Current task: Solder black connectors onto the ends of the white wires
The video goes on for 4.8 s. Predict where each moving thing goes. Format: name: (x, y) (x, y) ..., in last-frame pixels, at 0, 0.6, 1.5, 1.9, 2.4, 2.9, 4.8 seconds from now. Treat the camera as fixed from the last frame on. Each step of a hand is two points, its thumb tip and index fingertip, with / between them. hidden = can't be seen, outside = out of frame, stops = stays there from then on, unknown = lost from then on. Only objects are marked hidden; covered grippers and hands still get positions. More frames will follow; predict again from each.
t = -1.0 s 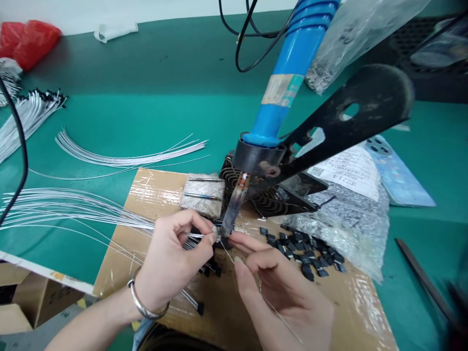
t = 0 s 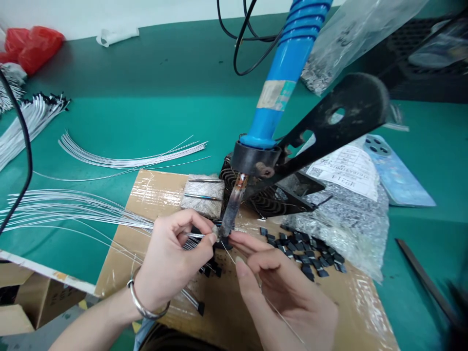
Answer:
right hand: (239, 256)/(242, 281) (239, 256)/(241, 281) (236, 258)/(238, 279) (235, 259)/(237, 278) (231, 260)/(235, 278) (234, 261)/(236, 278) (229, 259)/(233, 274)

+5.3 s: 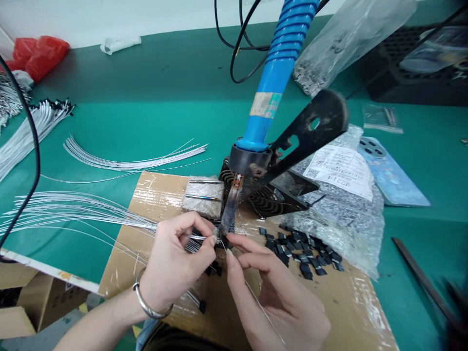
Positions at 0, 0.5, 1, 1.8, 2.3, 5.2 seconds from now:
left hand: (214, 240)/(215, 246) (215, 239)/(215, 245) (213, 239)/(215, 246) (213, 239)/(215, 246) (212, 238)/(214, 245) (159, 145)/(154, 151)

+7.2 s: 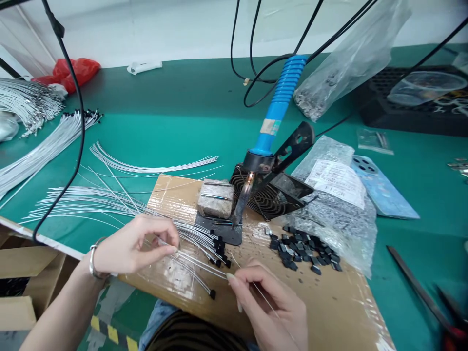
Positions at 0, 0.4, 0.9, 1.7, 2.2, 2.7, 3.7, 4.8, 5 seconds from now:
thin silver solder wire: (263, 295) (261, 295) (268, 294) (265, 290) (264, 285) (266, 281) (268, 288) (264, 285) (265, 284)
left hand: (179, 253)/(178, 255) (223, 273)/(219, 287) (225, 263)/(220, 273) (223, 258)/(220, 270) (224, 259)/(220, 273) (226, 261)/(220, 277) (227, 256)/(221, 270) stops
right hand: (229, 271)/(233, 295) (232, 271)/(233, 291) (237, 265)/(230, 272) (238, 266)/(228, 262) (235, 266)/(230, 268) (238, 264)/(232, 276) (239, 258)/(228, 259) (235, 258)/(229, 262) (238, 260)/(230, 265)

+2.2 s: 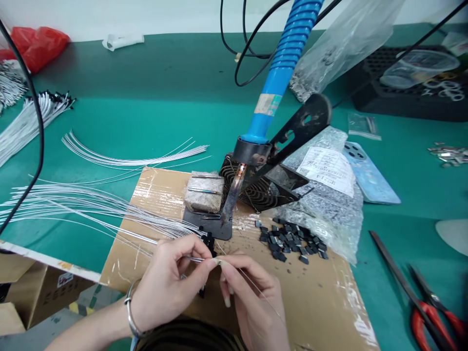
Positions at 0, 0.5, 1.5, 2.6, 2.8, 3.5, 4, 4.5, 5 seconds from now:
thin silver solder wire: (254, 284) (255, 280) (257, 287) (254, 285) (255, 285) (260, 285) (259, 293) (349, 309) (354, 302)
left hand: (213, 257)/(208, 272) (214, 260)/(208, 276) (215, 254)/(209, 269) (211, 253)/(211, 270) (212, 253)/(212, 270) (209, 255)/(212, 271) (210, 253)/(213, 268) (209, 248)/(211, 253) (211, 248)/(211, 255)
right hand: (223, 265)/(218, 266) (227, 263)/(221, 275) (228, 258)/(217, 257) (224, 259)/(217, 261) (226, 261)/(218, 265) (228, 262)/(219, 269) (230, 260)/(218, 262) (302, 255)/(309, 264) (296, 257)/(310, 261)

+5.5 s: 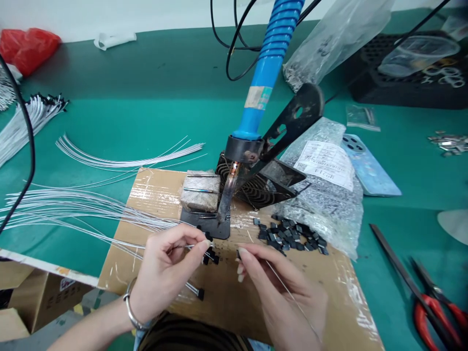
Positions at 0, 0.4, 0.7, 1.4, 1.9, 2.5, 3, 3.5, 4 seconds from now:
thin silver solder wire: (285, 288) (276, 284) (272, 283) (272, 282) (270, 284) (268, 288) stops
small bunch of white wires: (123, 242) (125, 241) (128, 240) (129, 237) (130, 229) stops
small black connector: (238, 253) (229, 250) (225, 251) (226, 252) (223, 255) (220, 260) stops
left hand: (205, 243)/(208, 250) (207, 241)/(210, 251) (211, 243)/(212, 254) (211, 245)/(212, 256) (212, 247)/(211, 258) (212, 250)/(213, 259) stops
right hand: (239, 250)/(239, 249) (230, 243)/(230, 244) (227, 243)/(227, 246) (228, 244)/(228, 248) (227, 248)/(225, 253) (221, 254)/(221, 263) stops

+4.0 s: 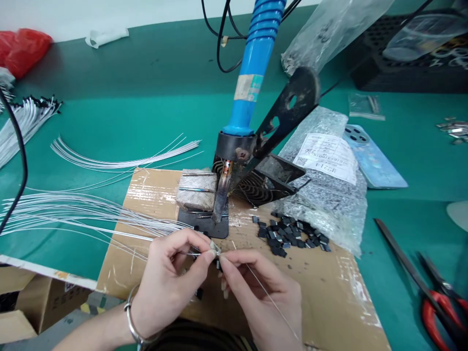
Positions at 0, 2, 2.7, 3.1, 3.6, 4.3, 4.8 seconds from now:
thin silver solder wire: (266, 291) (257, 273) (255, 274) stops
small bunch of white wires: (124, 234) (125, 228) (125, 216) stops
small black connector: (218, 261) (221, 252) (219, 231) stops
left hand: (209, 250)/(212, 260) (213, 247)/(212, 258) (209, 226)/(209, 234) stops
right hand: (220, 256)/(219, 266) (259, 252)/(239, 236) (237, 248)/(242, 272) (237, 245)/(243, 268) stops

